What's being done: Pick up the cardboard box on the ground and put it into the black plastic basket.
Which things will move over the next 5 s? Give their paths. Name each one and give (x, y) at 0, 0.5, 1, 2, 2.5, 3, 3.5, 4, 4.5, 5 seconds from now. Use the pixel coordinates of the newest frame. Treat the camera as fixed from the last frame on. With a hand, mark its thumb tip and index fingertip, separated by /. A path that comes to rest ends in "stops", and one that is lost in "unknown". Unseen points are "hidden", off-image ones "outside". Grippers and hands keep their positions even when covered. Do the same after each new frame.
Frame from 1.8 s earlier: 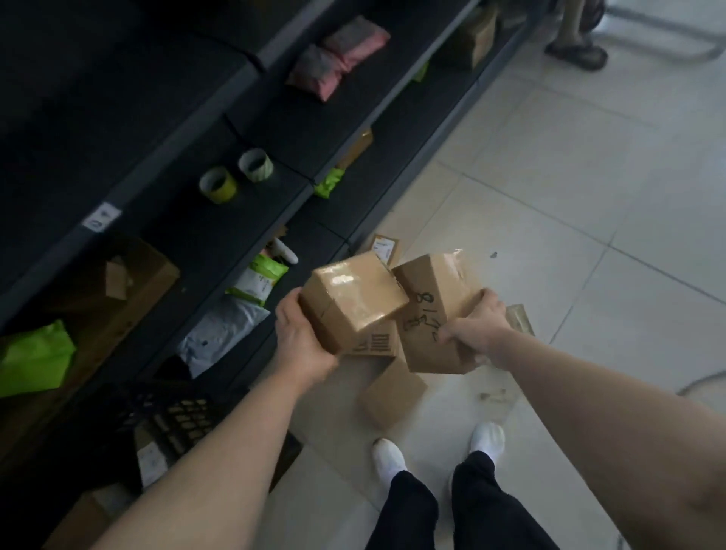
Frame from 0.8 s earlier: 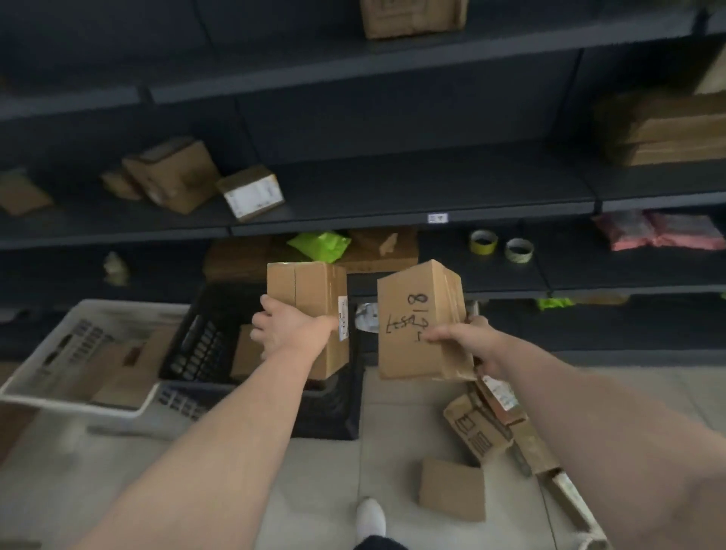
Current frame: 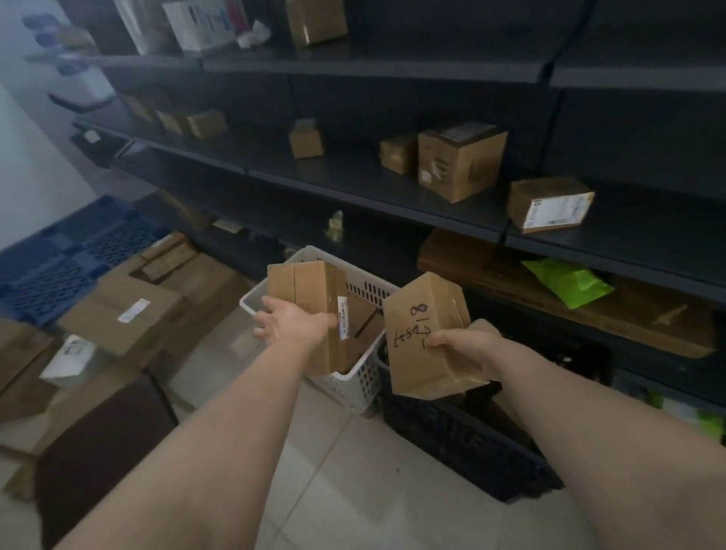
taped cardboard box with small barcode label: (310, 308) (263, 281) (289, 257) (361, 262) (394, 290) (420, 339) (428, 377) (478, 383) (537, 370) (550, 384)
cardboard box with large handwritten numbers: (433, 337) (380, 310) (362, 284) (362, 314) (362, 314) (362, 314) (362, 314) (362, 314) (362, 314) hidden
left hand: (334, 316)/(268, 300) (278, 275)/(230, 267) (295, 246)/(259, 239) (335, 234)/(337, 238) (346, 250)/(364, 250) (372, 310)/(390, 304) (420, 343)/(408, 355) (474, 354)/(456, 343) (515, 355)/(511, 348) (564, 366)/(566, 376)
right hand: (423, 342)/(450, 332) (355, 290)/(381, 290) (348, 256)/(358, 264) (361, 246)/(361, 254) (409, 257)/(394, 278) (416, 322)/(478, 331) (432, 392)/(439, 396) (500, 373)/(507, 395) (551, 383)/(575, 391) (608, 434)/(607, 425)

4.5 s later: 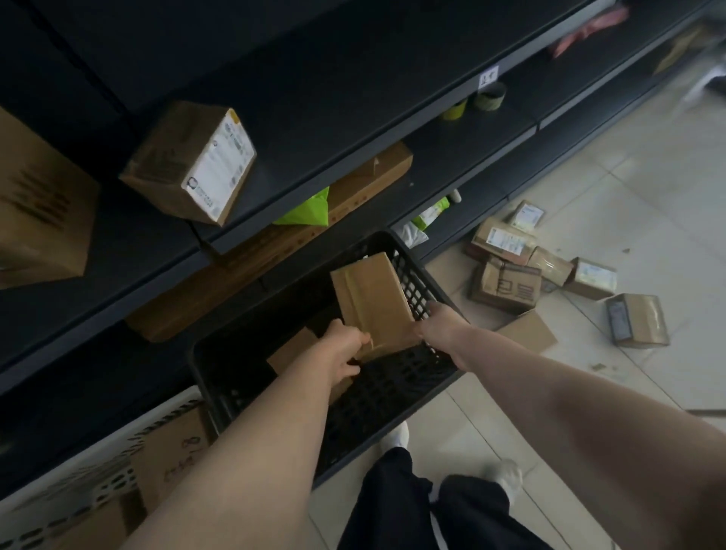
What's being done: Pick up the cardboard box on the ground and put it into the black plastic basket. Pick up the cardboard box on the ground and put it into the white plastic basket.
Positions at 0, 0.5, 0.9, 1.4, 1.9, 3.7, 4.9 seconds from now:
cardboard box with white shipping label and scribble: (528, 332) (528, 332) (528, 332) (528, 332) (528, 332) (488, 314) (575, 175)
cardboard box with large black printed logo: (506, 285) (506, 285) (506, 285) (506, 285) (506, 285) (505, 278) (602, 183)
left hand: (367, 340)/(349, 328) (407, 306)/(412, 307) (587, 314)/(607, 312) (644, 295)/(610, 286) (573, 285)/(550, 283) (505, 308)/(465, 322) (570, 178)/(532, 183)
right hand: (415, 330)/(424, 305) (484, 322)/(471, 311) (681, 336)/(662, 335) outside (642, 288)/(631, 286) (518, 303)/(514, 262) (610, 208)/(622, 160)

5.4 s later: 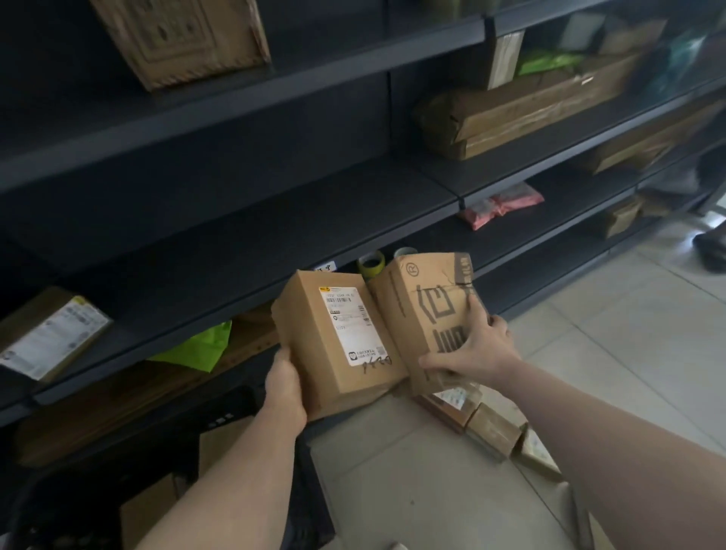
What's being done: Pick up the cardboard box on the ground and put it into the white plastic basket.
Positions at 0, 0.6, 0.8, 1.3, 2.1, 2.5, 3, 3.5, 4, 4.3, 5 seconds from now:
cardboard box with white shipping label and scribble: (338, 340) (330, 521) outside outside outside outside outside outside stops
cardboard box with large black printed logo: (429, 318) (438, 414) (390, 486) outside outside outside outside outside outside outside (92, 543)
left hand: (290, 338)/(307, 346) (314, 510)/(320, 480) outside outside outside outside outside outside outside/(15, 530) outside outside/(50, 543)
right hand: (417, 357)/(469, 292) (436, 506)/(492, 364) outside/(438, 416) outside outside outside outside outside outside/(69, 504) outside outside/(119, 517)

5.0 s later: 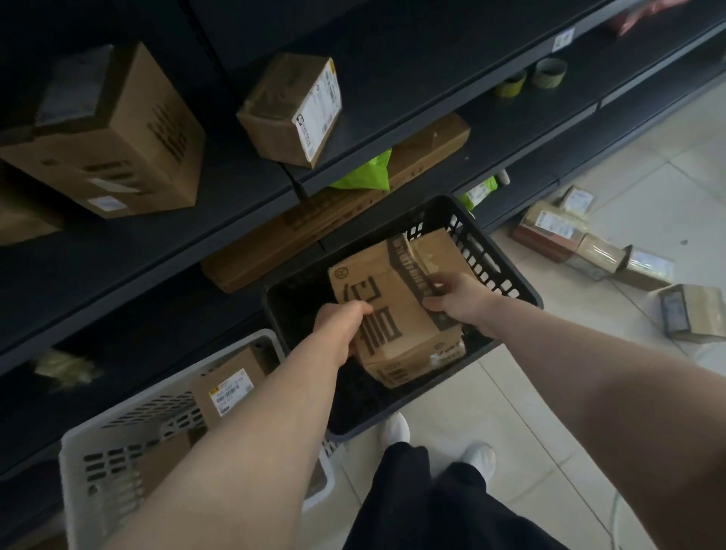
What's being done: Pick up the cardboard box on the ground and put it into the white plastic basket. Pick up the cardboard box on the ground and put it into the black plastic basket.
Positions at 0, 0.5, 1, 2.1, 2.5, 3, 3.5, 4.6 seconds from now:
cardboard box with large black printed logo: (395, 308) (372, 295) stops
small cardboard box with yellow-green label: (645, 268) (645, 268) (645, 268) (645, 268) (645, 268) (645, 268) (645, 268) outside
taped cardboard box with blue-white label: (692, 312) (692, 312) (692, 312) (692, 312) (692, 312) (692, 312) (692, 312) outside
left hand: (370, 309)/(359, 310) (362, 313)/(357, 311) (536, 289)/(540, 289) outside outside outside/(709, 240) (651, 277)/(655, 249) outside/(725, 149)
right hand: (425, 304)/(423, 283) (450, 293)/(435, 286) (621, 308)/(607, 304) outside outside outside (688, 307)/outside outside

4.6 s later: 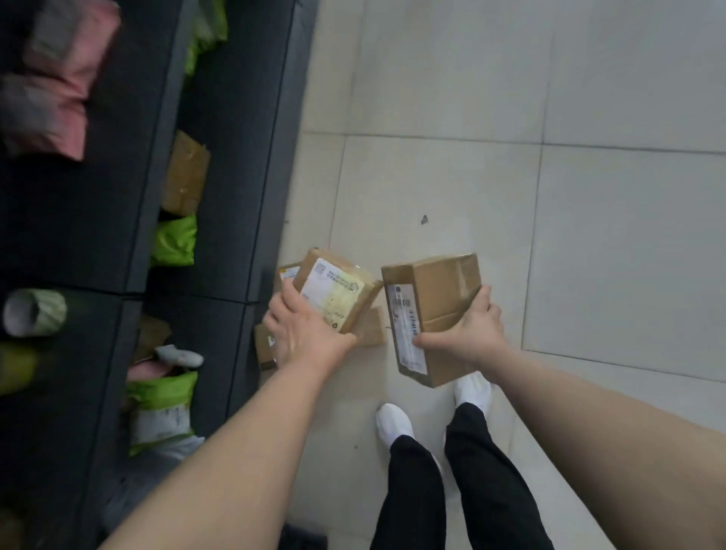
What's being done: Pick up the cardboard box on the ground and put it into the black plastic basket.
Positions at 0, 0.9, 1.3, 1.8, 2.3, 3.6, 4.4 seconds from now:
small cardboard box with yellow-green label: (335, 293) outside hidden hidden hidden hidden outside
taped cardboard box with blue-white label: (434, 318) outside outside hidden hidden hidden outside
left hand: (354, 336)/(282, 279) outside unknown
right hand: (412, 338)/(484, 279) outside unknown

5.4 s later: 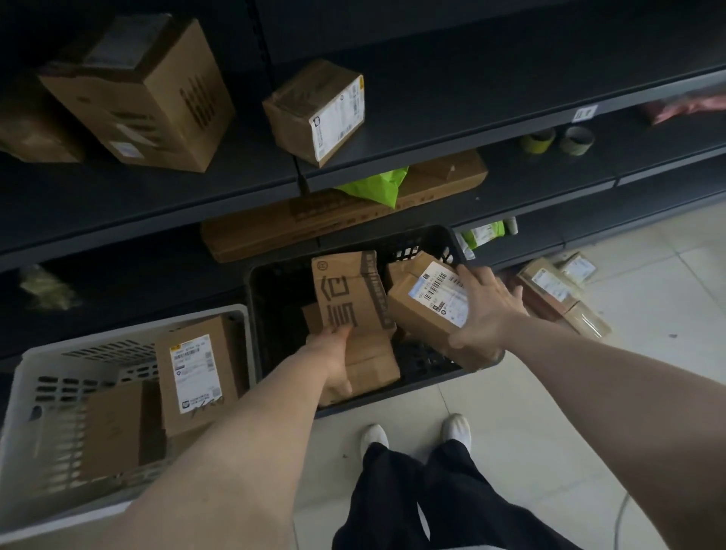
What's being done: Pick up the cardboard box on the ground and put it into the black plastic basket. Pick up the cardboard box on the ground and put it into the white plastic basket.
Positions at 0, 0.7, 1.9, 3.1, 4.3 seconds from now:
small cardboard box with yellow-green label: (363, 365) (366, 381) hidden hidden hidden
taped cardboard box with blue-white label: (440, 306) (441, 356) hidden hidden hidden
small narrow cardboard box with shipping label: (577, 268) (577, 268) (577, 268) (577, 268) (641, 244)
small plain taped cardboard box: (588, 322) (588, 322) (588, 322) (588, 322) (672, 286)
left hand: (345, 387)/(350, 322) (380, 312)/(381, 287) (686, 282)/(663, 260) (582, 285)/(578, 273) (634, 268)/(618, 225)
right hand: (445, 339)/(458, 264) (473, 346)/(450, 319) outside (594, 326)/(603, 309) (656, 296)/(685, 300)

